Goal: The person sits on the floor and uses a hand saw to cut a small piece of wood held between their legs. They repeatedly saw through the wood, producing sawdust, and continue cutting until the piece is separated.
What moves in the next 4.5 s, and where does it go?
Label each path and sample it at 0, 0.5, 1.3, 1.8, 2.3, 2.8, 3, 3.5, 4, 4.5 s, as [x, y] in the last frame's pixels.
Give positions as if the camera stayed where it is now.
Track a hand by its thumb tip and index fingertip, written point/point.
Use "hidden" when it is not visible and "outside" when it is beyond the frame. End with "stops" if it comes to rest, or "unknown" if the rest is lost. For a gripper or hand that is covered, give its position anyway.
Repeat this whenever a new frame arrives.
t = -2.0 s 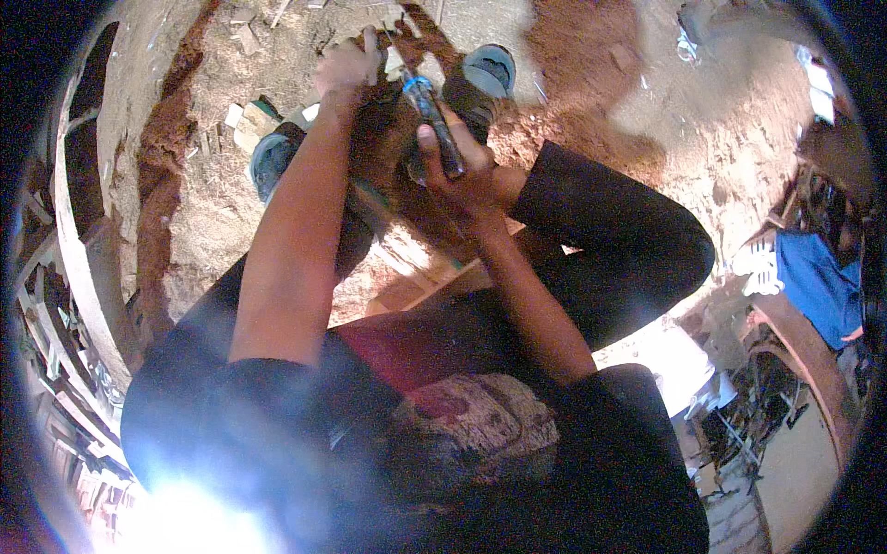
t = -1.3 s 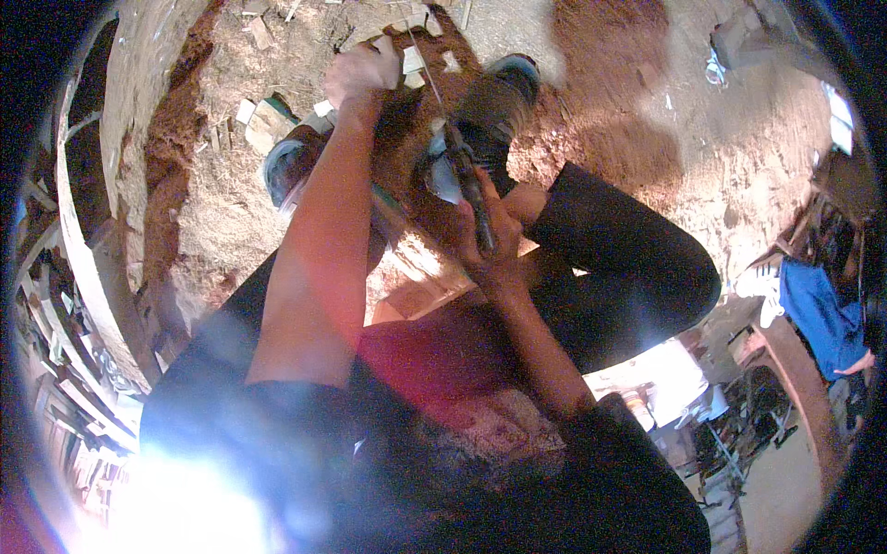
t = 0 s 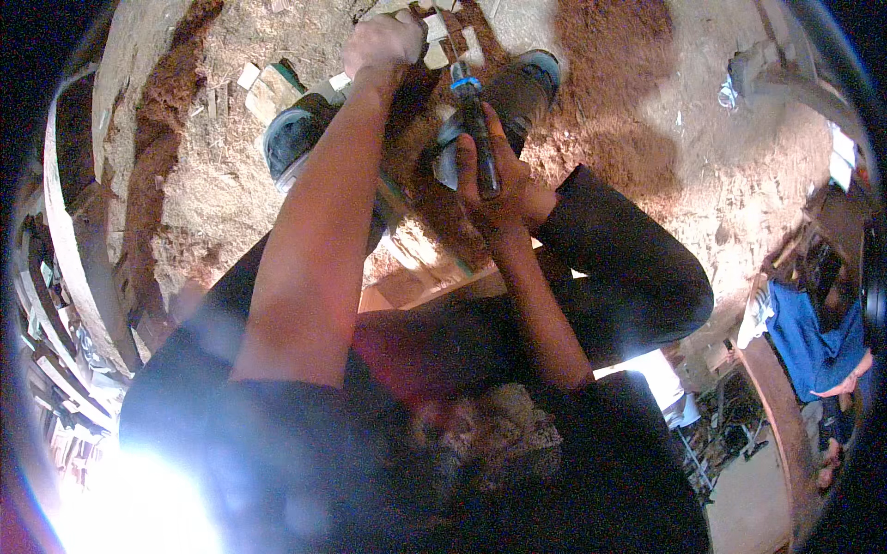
hand saw with blue band on handle: [462, 78] [464, 85] [467, 91] [471, 122] [458, 55] [467, 94] [462, 70] [467, 91] [466, 113] [446, 59]
small pale strip of wood: [389, 50] [390, 56] [390, 61] [386, 61] [385, 64] [383, 63] [387, 60] [383, 63] [382, 60] [375, 61]
right hand: [467, 140]/[480, 109] [462, 146]/[482, 116] [467, 161]/[486, 129] [480, 200]/[492, 167] [463, 126]/[477, 91] [464, 144]/[490, 113] [460, 130]/[479, 95] [466, 160]/[481, 122] [476, 149]/[489, 131] [452, 130]/[468, 99]

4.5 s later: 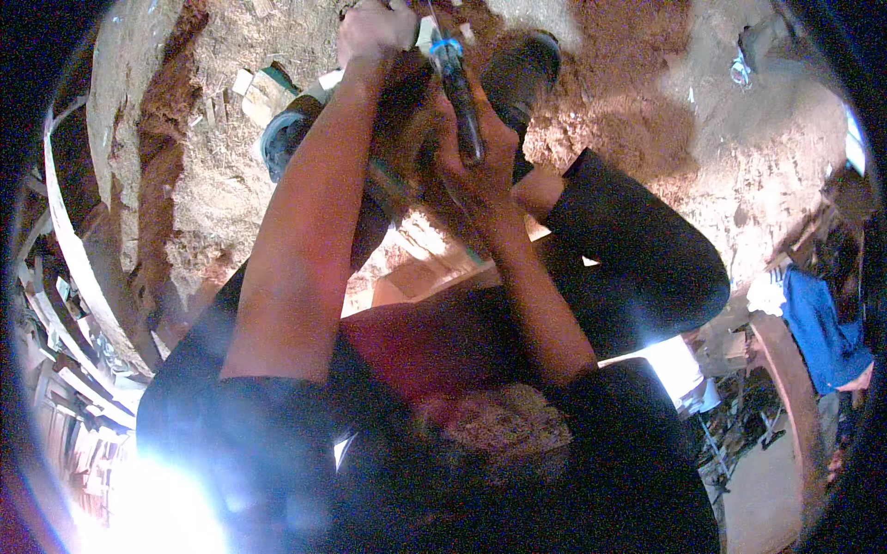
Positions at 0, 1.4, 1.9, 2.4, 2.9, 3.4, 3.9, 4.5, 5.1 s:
hand saw with blue band on handle: [445, 48] [576, 83] [558, 67] [553, 75] [537, 76] [502, 72] [478, 68] [483, 66] [497, 58]
small pale strip of wood: [377, 53] [379, 31] [396, 15] [386, 33] [375, 42] [383, 30] [386, 29] [392, 32] [383, 46]
left hand: outside/[381, 13] [423, 59]/[388, 8] [422, 46]/outside [433, 49]/outside [404, 25]/[399, 13] [419, 4]/outside outside outside [427, 31]/[409, 5]
right hand: [456, 121]/[472, 88] [576, 167]/[555, 166] [564, 148]/[548, 139] [557, 142]/[542, 156] [540, 145]/[525, 160] [516, 155]/[513, 155] [488, 150]/[496, 117] [492, 137]/[494, 115] [496, 134]/[500, 109]

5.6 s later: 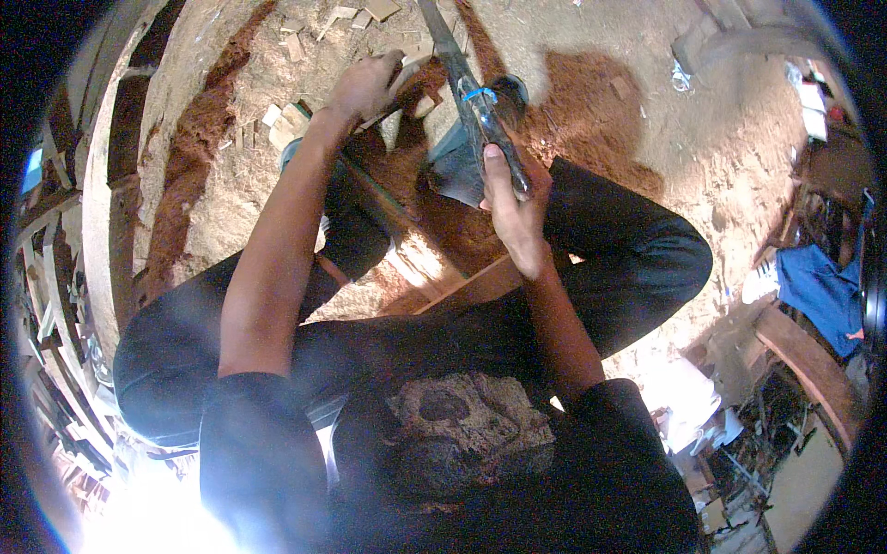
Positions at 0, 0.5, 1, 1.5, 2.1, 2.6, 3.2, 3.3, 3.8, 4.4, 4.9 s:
hand saw with blue band on handle: [468, 83] [438, 92] [441, 93] [437, 93] [456, 134] [568, 131] [570, 128] [562, 112] [545, 116] [545, 116] [529, 120]
small pale strip of wood: [377, 89] [365, 91] [366, 93] [361, 91] [344, 67] [338, 35] [347, 59] [344, 62] [350, 77] [369, 90] [379, 80]
left hand: [418, 66]/[397, 59] [400, 82]/[387, 74] [390, 84]/[388, 76] [389, 83]/[382, 75] [366, 47]/[354, 45] [381, 28]/[364, 15] [382, 23]/[356, 33] [370, 19]/[349, 30] [389, 59]/[375, 48] [405, 92]/[380, 60] [410, 81]/[383, 54]
right hand: [485, 149]/[485, 128] [464, 156]/[458, 135] [465, 154]/[462, 131] [462, 149]/[458, 130] [491, 219]/[490, 204] [606, 234]/[596, 211] [580, 172]/[577, 174] [582, 172]/[592, 164] [450, 413]/[430, 357] [468, 338]/[428, 368] [535, 203]/[573, 209]

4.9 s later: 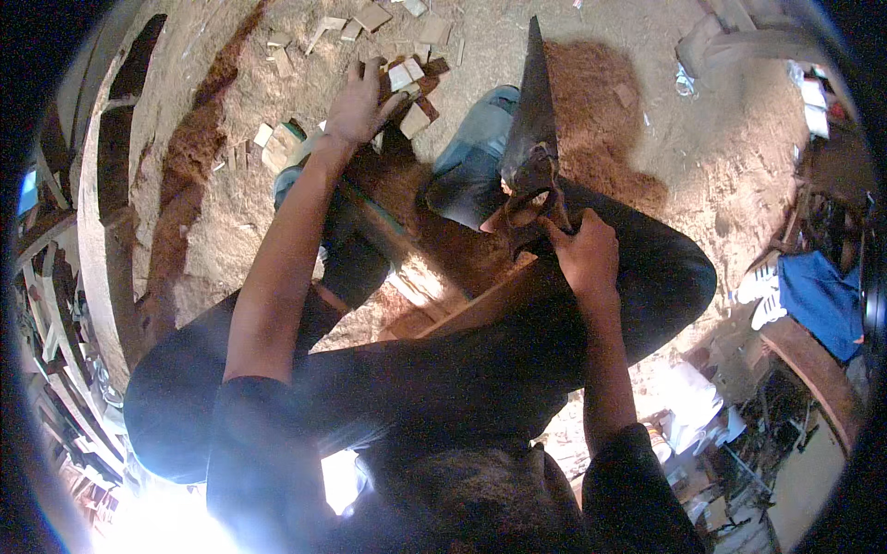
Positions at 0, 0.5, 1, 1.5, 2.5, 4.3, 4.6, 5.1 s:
hand saw with blue band on handle: [532, 138] [529, 124] [524, 103] [446, 89] [448, 125] [458, 107] [443, 87] [444, 95]
left hand: [407, 95]/[378, 66] [413, 67]/[384, 53] [405, 84]/[394, 65] [405, 75]/[388, 65] [395, 77]/[381, 64] [408, 76]/[394, 59] [405, 80]/[392, 73] [408, 78]/[393, 70]
right hand: [538, 224]/[577, 229] [529, 188]/[530, 187] [534, 169]/[537, 168] [465, 149]/[476, 164] [468, 206]/[485, 210] [475, 172]/[490, 138] [458, 132]/[466, 109] [458, 140]/[468, 113]

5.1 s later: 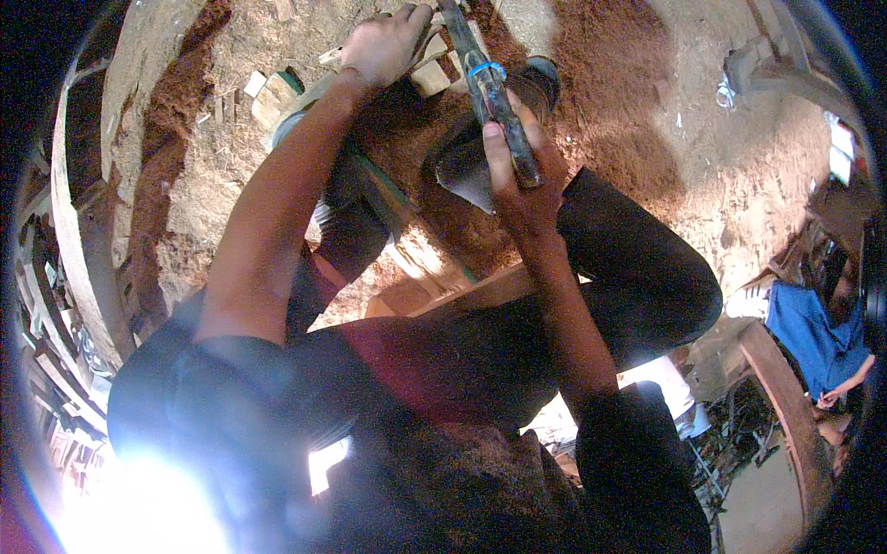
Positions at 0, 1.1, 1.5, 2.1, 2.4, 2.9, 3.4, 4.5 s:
hand saw with blue band on handle: [477, 64] [492, 135] [500, 142] [519, 181] [517, 189] [509, 193] [498, 182] [514, 200]
left hand: [428, 31]/[411, 20] [421, 29]/[406, 13] [436, 32]/[412, 19] [437, 26]/[411, 13] [421, 20]/[396, 12] [422, 19]/[398, 8] [414, 11]/outside [404, 21]/[384, 11]
right hand: [486, 121]/[501, 88] [516, 254]/[539, 218] [528, 256]/[547, 220] [542, 318]/[564, 276] [539, 322]/[563, 277] [524, 331]/[554, 281] [517, 318]/[540, 273] [528, 339]/[561, 292]

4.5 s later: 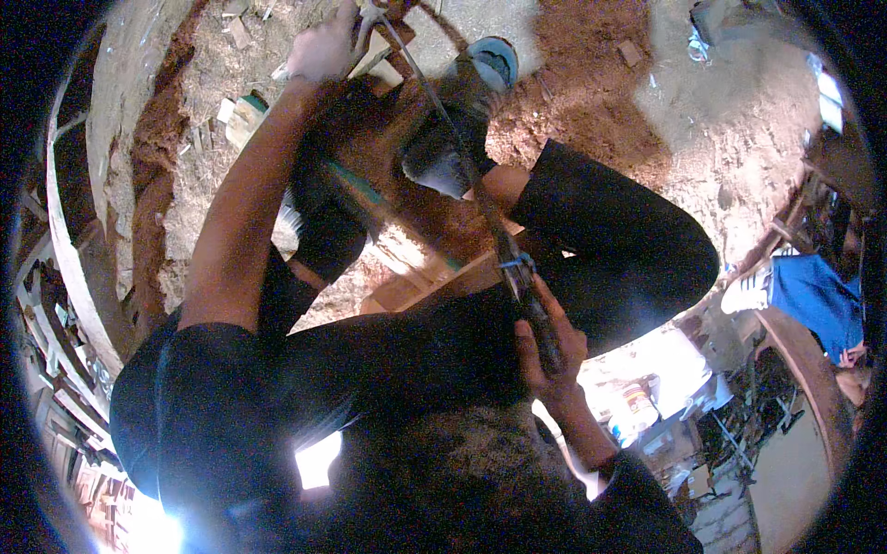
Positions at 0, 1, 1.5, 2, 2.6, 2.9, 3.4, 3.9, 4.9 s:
hand saw with blue band on handle: [474, 180] [467, 161] [472, 171] [477, 170] [484, 184] [481, 181] [500, 158] [513, 157] [477, 173]
small pale strip of wood: [327, 47] [334, 48] [333, 45] [332, 43] [334, 44] [332, 45] [329, 31] [349, 33] [338, 48]
left hand: [358, 25]/[338, 19] [377, 28]/[354, 16] [369, 16]/[347, 2] [371, 17]/[345, 8] [373, 18]/[351, 6] [369, 17]/[345, 9] [364, 5]/outside [385, 26]/[358, 2] [380, 26]/[351, 19]
right hand: [507, 320]/[535, 268] [504, 297]/[527, 247] [508, 307]/[531, 260] [515, 301]/[536, 252] [518, 322]/[538, 276] [514, 313]/[540, 260] [520, 297]/[551, 241] [538, 277]/[562, 229] [512, 297]/[532, 251]

